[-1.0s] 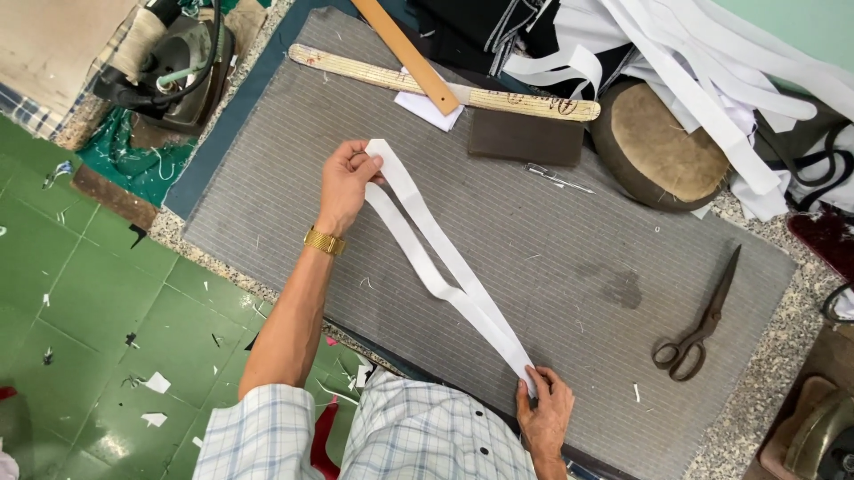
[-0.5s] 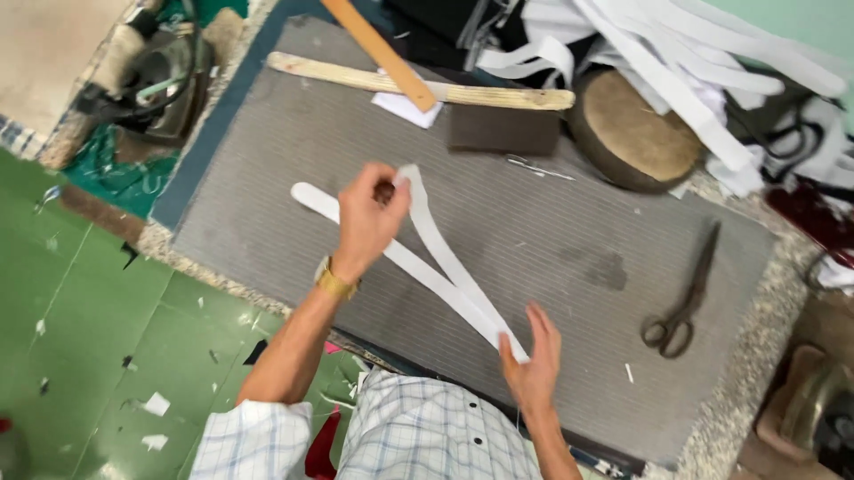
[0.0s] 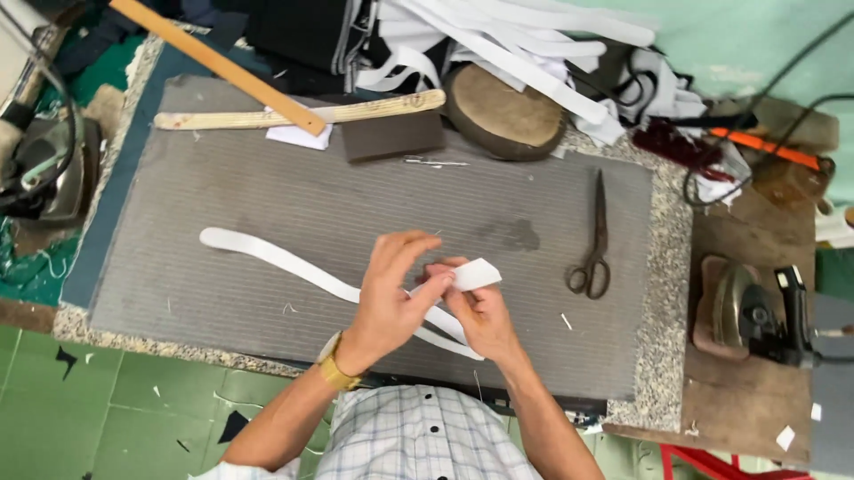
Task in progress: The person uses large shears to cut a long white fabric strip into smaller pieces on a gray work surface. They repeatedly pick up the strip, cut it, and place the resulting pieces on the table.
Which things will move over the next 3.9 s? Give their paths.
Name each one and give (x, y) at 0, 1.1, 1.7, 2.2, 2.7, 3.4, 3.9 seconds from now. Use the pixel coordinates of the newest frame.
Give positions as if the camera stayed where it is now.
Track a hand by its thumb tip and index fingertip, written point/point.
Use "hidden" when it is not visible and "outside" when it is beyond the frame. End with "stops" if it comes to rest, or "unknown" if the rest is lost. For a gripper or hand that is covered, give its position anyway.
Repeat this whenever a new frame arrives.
white fabric strip: (438, 317) (455, 278) (503, 209) (382, 229) (368, 220) (379, 202) (406, 172)
left hand: (452, 275)/(443, 250) (467, 298)/(466, 289) (517, 333)/(513, 305) (519, 313)/(519, 301) (514, 309)/(517, 301) (513, 298)/(514, 305) (487, 279)/(485, 280)
right hand: (439, 285)/(422, 270) (564, 299)/(537, 285) (545, 309)/(538, 304) (530, 324)/(536, 303) (521, 312)/(518, 312) (515, 305)/(510, 308) (581, 279)/(592, 261)

